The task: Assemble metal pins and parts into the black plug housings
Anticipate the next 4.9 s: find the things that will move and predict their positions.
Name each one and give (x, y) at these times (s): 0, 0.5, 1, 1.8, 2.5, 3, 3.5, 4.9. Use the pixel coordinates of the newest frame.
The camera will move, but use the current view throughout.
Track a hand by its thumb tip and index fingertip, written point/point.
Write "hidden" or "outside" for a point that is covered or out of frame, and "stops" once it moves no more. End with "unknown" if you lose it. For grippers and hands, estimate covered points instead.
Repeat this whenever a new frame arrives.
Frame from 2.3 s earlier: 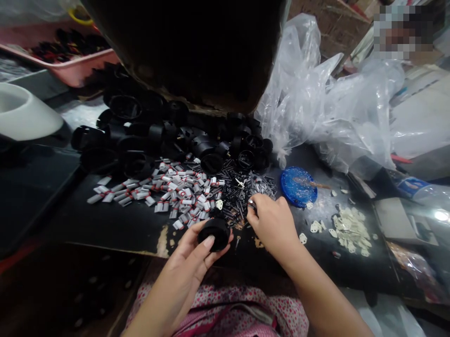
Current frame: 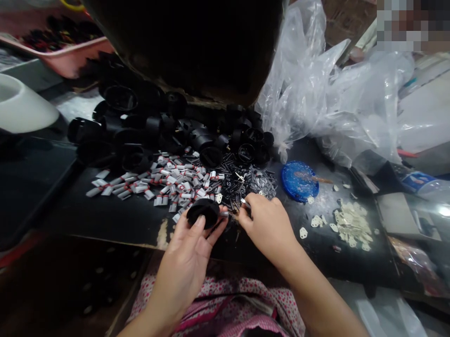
black round plug housing: (203, 213) (208, 211) (212, 216) hidden hidden (255, 218) (252, 225) (221, 220)
small screwdriver: (245, 206) (247, 221) (261, 223) (274, 232) (316, 185) (312, 211) (297, 226) (256, 229)
gray switch piece with red stripe: (224, 212) (230, 213) (235, 215) hidden hidden (287, 207) (270, 220) hidden
left hand: (205, 213)/(206, 205) (211, 208)/(214, 201) (214, 214)/(214, 206) unknown
right hand: (243, 207)/(244, 210) (238, 221)/(234, 220) (246, 219)/(239, 217) (257, 230)/(258, 229) (314, 186)/(312, 184) (295, 204)/(295, 211) (274, 222)/(274, 222) (240, 225)/(240, 222)

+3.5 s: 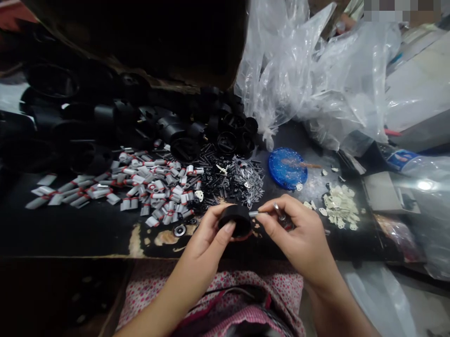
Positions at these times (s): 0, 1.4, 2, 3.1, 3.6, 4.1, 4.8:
black round plug housing: (235, 221) (199, 220) (219, 232) (216, 235) (216, 233) (214, 228) (212, 221)
small screwdriver: (283, 217) (239, 224) (257, 230) (243, 244) (244, 237) (245, 216) (258, 229)
left hand: (234, 220)/(237, 209) (199, 217)/(204, 209) (214, 226)/(219, 215) (217, 225)/(222, 219) (213, 226)/(218, 219) unknown
right hand: (258, 216)/(259, 216) (221, 222)/(221, 218) (235, 227)/(234, 225) (235, 242)/(229, 235) (240, 249)/(229, 239) (242, 216)/(240, 218) (239, 226)/(238, 231)

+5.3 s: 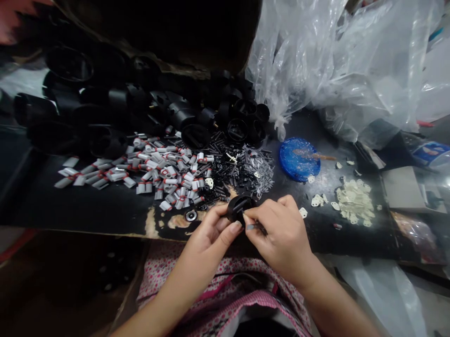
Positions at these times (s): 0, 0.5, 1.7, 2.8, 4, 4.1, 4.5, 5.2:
black round plug housing: hidden hidden hidden hidden (199, 226) (175, 220) (160, 209) (190, 214)
small screwdriver: (255, 227) (315, 223) (264, 233) (247, 232) (231, 226) (225, 210) (202, 183) (233, 212)
small cream perforated plate: (303, 213) hidden (251, 215) hidden hidden hidden hidden hidden
left hand: (242, 219)/(242, 209) (241, 216)/(240, 205) (242, 211)/(241, 205) (89, 256)/(74, 228) (191, 230)/(197, 213) (168, 221)/(178, 207) (159, 206)/(163, 197) (188, 213)/(192, 203)
right hand: (251, 215)/(248, 223) (294, 215)/(289, 214) (257, 221)/(252, 223) (228, 230)/(228, 233) (209, 230)/(209, 224) (205, 216)/(205, 210) (199, 185)/(207, 184) (219, 213)/(212, 212)

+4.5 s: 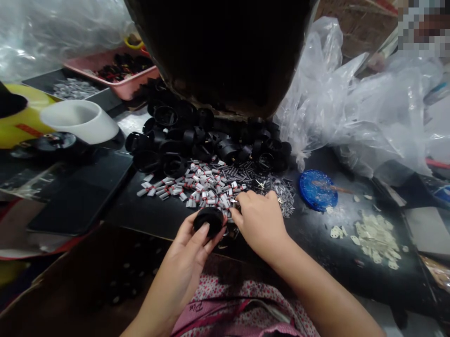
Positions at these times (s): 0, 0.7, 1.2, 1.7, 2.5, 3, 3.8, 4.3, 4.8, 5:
black round plug housing: (208, 222) (229, 229) (226, 211) (221, 214) (224, 217) (237, 232) (250, 218) (268, 224) (268, 231) (265, 246)
small screwdriver: (236, 204) (262, 232) (254, 210) (251, 209) (269, 221) (276, 233) (343, 199) (317, 222) (310, 235) (304, 249)
gray switch piece with red stripe: hidden hidden (246, 211) (242, 213) (246, 217) hidden hidden (290, 216) (284, 228) hidden
left hand: (209, 220)/(210, 212) (229, 228)/(231, 220) (228, 211)/(231, 203) (221, 214)/(226, 209) (223, 215)/(227, 209) (242, 228)/(240, 216) (252, 215)/(248, 209) (271, 222)/(274, 216) (265, 230)/(267, 220) (265, 241)/(267, 233)
right hand: (234, 205)/(239, 205) (250, 232)/(245, 230) (254, 213)/(254, 210) (253, 212)/(252, 209) (257, 220)/(257, 221) (268, 226)/(269, 225) (334, 196)/(335, 196) (298, 215)/(299, 220) (287, 232)/(287, 227) (285, 252)/(276, 246)

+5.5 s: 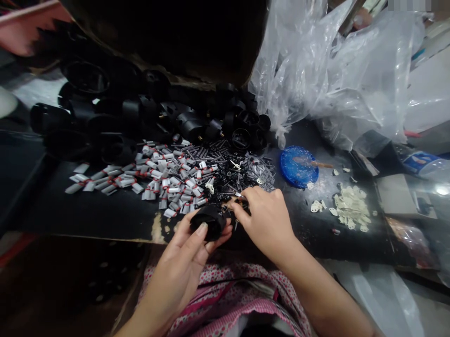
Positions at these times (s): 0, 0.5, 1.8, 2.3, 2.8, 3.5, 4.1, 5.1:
black round plug housing: (208, 224) (212, 210) (224, 229) (221, 225) (210, 221) (223, 219) (240, 217) (245, 219)
small screwdriver: (242, 200) (253, 220) (258, 239) (250, 229) (254, 207) (259, 221) (254, 230) (317, 222)
left hand: (209, 220)/(213, 212) (214, 208)/(215, 206) (224, 221)/(228, 213) (219, 221)/(225, 210) (208, 223)/(208, 208) (223, 216)/(225, 207) (239, 226)/(239, 213) (240, 219)/(242, 211)
right hand: (236, 201)/(240, 205) (236, 220)/(232, 217) (243, 232)/(236, 231) (248, 241)/(235, 230) (251, 209)/(248, 212) (246, 221)/(246, 226) (251, 221)/(246, 228) (310, 218)/(302, 211)

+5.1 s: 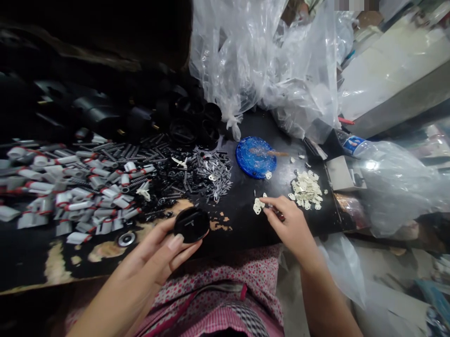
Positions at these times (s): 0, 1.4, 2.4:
black round plug housing: (192, 225) (191, 224) (180, 221)
small screwdriver: (276, 212) (268, 215) (210, 250)
small cream perforated plate: (259, 204) (251, 207) (148, 248)
left hand: (184, 226)/(190, 216) (180, 228)/(187, 215) (170, 228)/(174, 217)
right hand: (269, 209)/(261, 203) (253, 214)/(252, 213) (198, 245)/(187, 246)

